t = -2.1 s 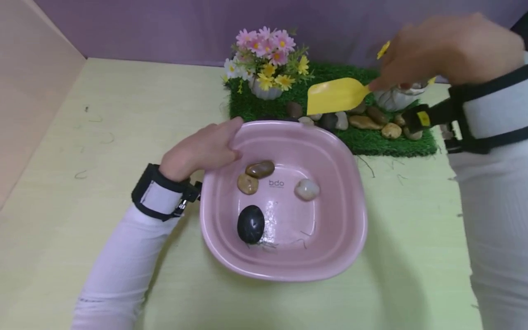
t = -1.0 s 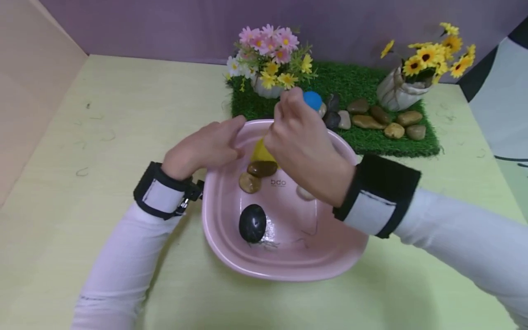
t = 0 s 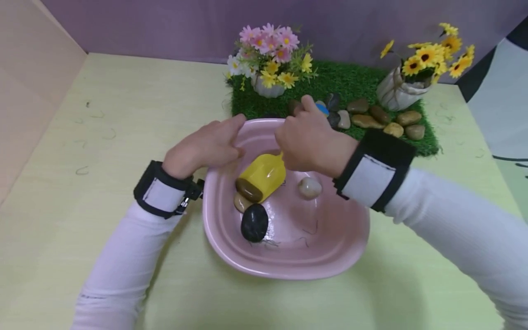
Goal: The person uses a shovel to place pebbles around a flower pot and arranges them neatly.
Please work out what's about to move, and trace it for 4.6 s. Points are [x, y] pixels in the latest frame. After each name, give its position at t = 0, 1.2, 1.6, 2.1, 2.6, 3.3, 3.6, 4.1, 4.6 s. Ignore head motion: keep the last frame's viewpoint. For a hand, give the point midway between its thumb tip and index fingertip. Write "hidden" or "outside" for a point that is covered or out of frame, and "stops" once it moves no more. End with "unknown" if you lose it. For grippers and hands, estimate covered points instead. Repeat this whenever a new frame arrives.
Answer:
yellow toy shovel: [268, 172] [270, 177] [270, 189] [264, 179] [270, 204] [270, 207] [269, 211] [278, 211] [277, 185]
dark brown oblong pebble: [248, 190] [250, 198] [256, 214] [251, 208] [251, 228] [251, 227] [248, 230] [259, 233] [257, 204]
tan round pebble: [242, 203] [242, 211] [241, 217] [243, 218] [247, 237] [246, 238] [241, 242] [246, 244] [246, 244]
large black pebble: [254, 223] [258, 226] [271, 231] [271, 230] [279, 233] stops
right hand: [292, 151] [291, 161] [287, 172] [289, 163] [287, 187] [288, 191] [288, 196] [291, 195] [293, 171]

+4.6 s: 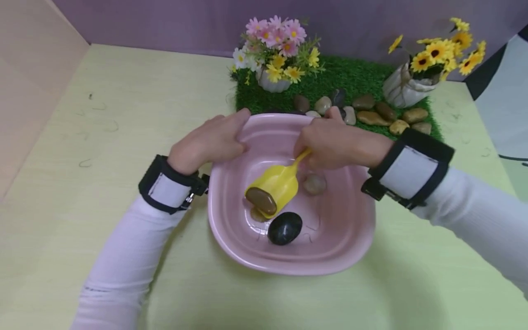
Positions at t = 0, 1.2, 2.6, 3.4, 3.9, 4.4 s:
yellow toy shovel: [281, 182] [273, 202] [284, 196] [286, 191] hidden hidden
dark brown oblong pebble: [261, 200] [259, 223] [271, 214] [281, 202] hidden hidden
tan round pebble: [258, 214] [258, 236] [263, 239] [271, 229] hidden hidden
right hand: [298, 167] [287, 183] [297, 182] [303, 177] unknown

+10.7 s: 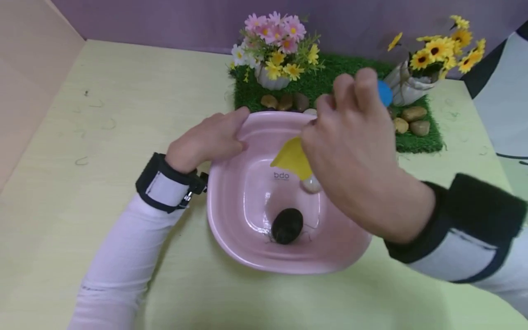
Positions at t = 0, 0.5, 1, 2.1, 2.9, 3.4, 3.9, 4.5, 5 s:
yellow toy shovel: hidden [268, 165] hidden [321, 169] [289, 196] [278, 180] [277, 188] [282, 188] [273, 195]
large black pebble: [287, 225] [287, 225] [287, 225] [287, 225] [266, 229] [262, 226] [261, 226] [261, 227] [255, 230]
white round pebble: [312, 184] [312, 184] [312, 184] [304, 197] [283, 214] [274, 207] [274, 206] [279, 204] [266, 214]

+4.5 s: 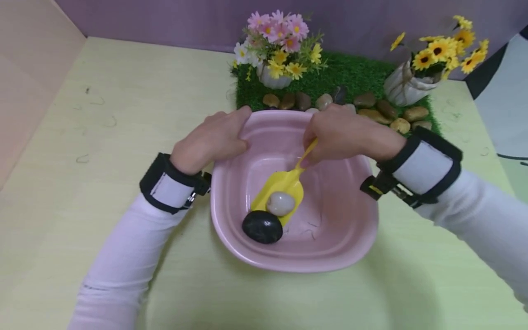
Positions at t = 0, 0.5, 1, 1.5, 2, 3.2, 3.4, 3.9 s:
yellow toy shovel: [284, 187] [275, 195] [278, 199] [292, 194] [304, 165] [343, 94] [353, 84] [378, 64]
large black pebble: [262, 226] [257, 229] [261, 230] [271, 223] [279, 191] [314, 99] [324, 86] [350, 59]
white round pebble: [280, 204] [268, 213] [275, 215] [288, 210] [305, 177] [343, 100] [352, 88] [376, 65]
right hand: [304, 161] [295, 169] [299, 177] [316, 172] [335, 148] [381, 84] [395, 70] [426, 39]

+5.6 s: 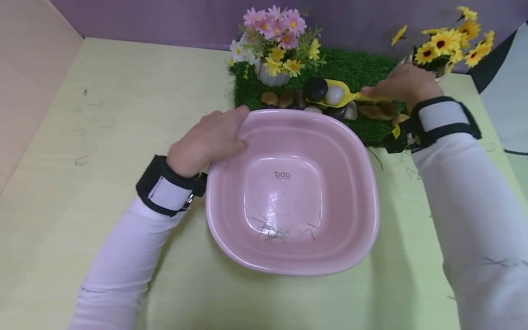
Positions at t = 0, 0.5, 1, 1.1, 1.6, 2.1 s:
large black pebble: [316, 89] [314, 89] [300, 84] stops
white round pebble: [334, 94] [333, 93] [318, 87] stops
right hand: [377, 97] [376, 96] [379, 90] [379, 90] [388, 82] [390, 82]

